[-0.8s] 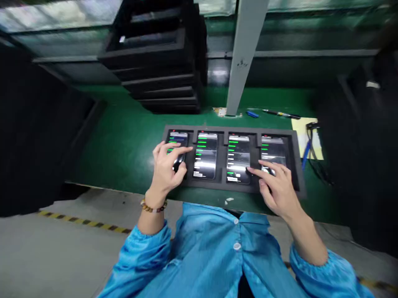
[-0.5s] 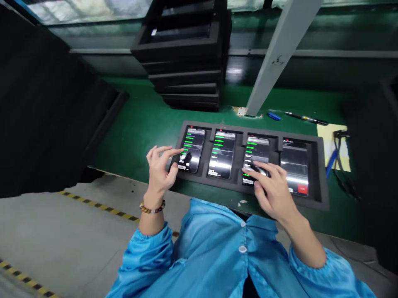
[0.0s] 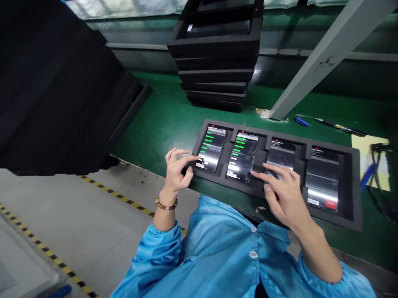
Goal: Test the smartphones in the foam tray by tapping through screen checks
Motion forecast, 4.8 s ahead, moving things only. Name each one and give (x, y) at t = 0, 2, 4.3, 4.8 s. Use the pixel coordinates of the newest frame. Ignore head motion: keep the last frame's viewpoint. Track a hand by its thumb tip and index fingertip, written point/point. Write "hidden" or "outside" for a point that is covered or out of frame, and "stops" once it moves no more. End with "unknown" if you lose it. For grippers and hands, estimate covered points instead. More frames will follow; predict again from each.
black foam tray with four phones: (269, 166) outside hidden hidden
black foam tray: (221, 18) (221, 18) (245, 38) (260, 123)

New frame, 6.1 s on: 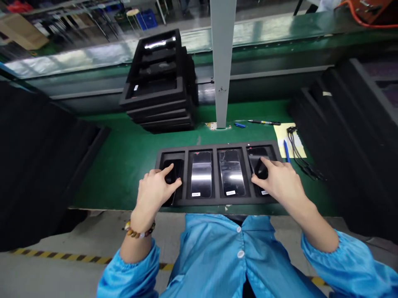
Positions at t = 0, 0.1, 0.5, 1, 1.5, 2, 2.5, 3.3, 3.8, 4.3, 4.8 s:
black smartphone: (172, 175) (171, 177) (169, 183) (169, 183) (169, 183) (173, 179) stops
black smartphone: (201, 174) (201, 174) (200, 167) (201, 175) (200, 177) (199, 183) stops
black smartphone: (231, 172) (231, 172) (230, 170) (230, 174) (232, 180) (233, 184) stops
black smartphone: (261, 169) (262, 171) (268, 179) (268, 179) (268, 179) (264, 175) stops
left hand: (177, 177)/(170, 164) (178, 177)/(173, 166) (210, 177)/(210, 161) (209, 185)/(209, 171) (210, 177)/(209, 167) (179, 179)/(176, 167) (178, 177)/(172, 165) (196, 185)/(198, 174) (162, 179)/(167, 175) (162, 177)/(165, 169) (166, 181)/(170, 173)
right hand: (256, 174)/(263, 159) (259, 176)/(266, 160) (230, 181)/(234, 166) (225, 184)/(234, 168) (224, 191)/(234, 171) (260, 182)/(272, 169) (262, 181)/(273, 167) (250, 182)/(240, 172) (277, 177)/(269, 165) (292, 161)/(290, 156) (275, 173)/(265, 164)

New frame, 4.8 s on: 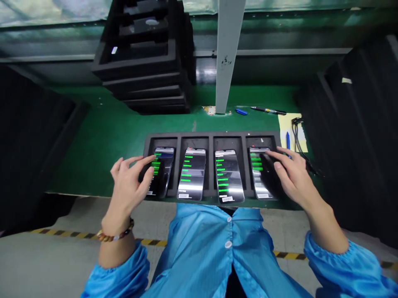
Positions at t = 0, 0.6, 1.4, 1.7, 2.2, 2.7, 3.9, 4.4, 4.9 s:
left hand: (155, 170)/(160, 161) (183, 177)/(190, 168) (159, 174)/(167, 165) (172, 182)/(181, 174) (173, 184)/(182, 176) (170, 185)/(181, 177) (178, 180)/(187, 164) (169, 187)/(181, 178) (172, 185)/(183, 175)
right hand: (275, 168)/(264, 156) (254, 170)/(241, 161) (276, 181)/(263, 171) (248, 185)/(235, 177) (246, 189)/(233, 179) (247, 195)/(232, 186) unknown

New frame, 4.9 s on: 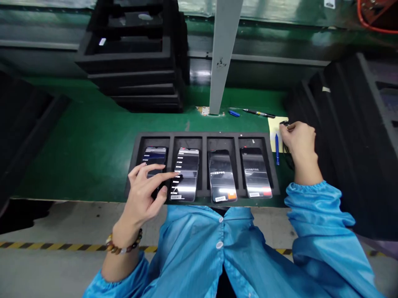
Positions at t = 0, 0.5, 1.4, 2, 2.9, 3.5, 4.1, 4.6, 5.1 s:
bunch of short black cables: (288, 145) (312, 132) (298, 213) (299, 213) (275, 213) (287, 213) (273, 215) (249, 215) (238, 217)
left hand: (164, 186)/(176, 176) (170, 182)/(182, 172) (264, 151)/(256, 153) (267, 151)/(255, 154) (268, 154)/(256, 151) (269, 154)/(254, 151) (274, 156)/(262, 147) (234, 158)/(226, 152) (235, 157)/(226, 155)
right hand: (282, 126)/(289, 131) (310, 126)/(312, 125) (264, 210)/(259, 206) (266, 207)/(262, 206) (262, 207)/(258, 204) (268, 206)/(271, 205) (272, 214)/(270, 202) (240, 227)/(234, 218) (229, 217)/(225, 212)

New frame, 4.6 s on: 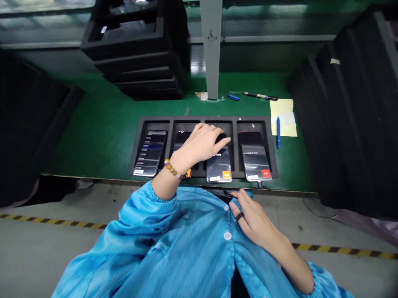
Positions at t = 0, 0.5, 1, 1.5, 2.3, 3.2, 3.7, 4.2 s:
bunch of short black cables: (241, 192) (236, 195) (234, 194) (235, 194) (234, 194) (220, 190) (216, 188) (227, 188)
left hand: (228, 139)/(223, 134) (229, 137)/(222, 137) (232, 138)/(222, 137) (233, 138)/(223, 138) (235, 138)/(223, 138) (191, 139)/(191, 134) (190, 136)/(188, 130) (185, 133)/(187, 128)
right hand: (233, 205)/(228, 198) (223, 196)/(220, 191) (223, 196)/(219, 191) (223, 195)/(219, 190) (222, 192)/(219, 190) (187, 198)/(193, 201) (180, 192)/(187, 197) (191, 199)/(198, 193)

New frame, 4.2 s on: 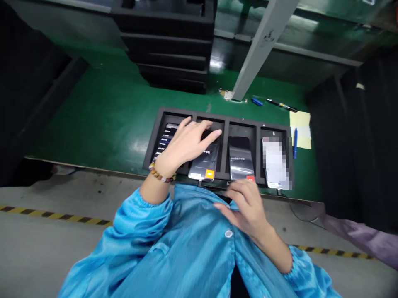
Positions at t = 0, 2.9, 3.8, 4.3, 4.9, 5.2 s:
bunch of short black cables: (227, 193) (227, 193) (227, 193) (256, 196) (217, 190) (220, 189)
left hand: (218, 132)/(214, 126) (165, 146)/(156, 126) (164, 145)/(155, 125) (164, 144)/(157, 126) (167, 118)/(175, 119) (166, 118)/(175, 121)
right hand: (219, 201)/(225, 196) (275, 192)/(283, 192) (274, 188)/(277, 191) (266, 216)/(263, 209) (163, 183)/(173, 183) (163, 179)/(174, 180)

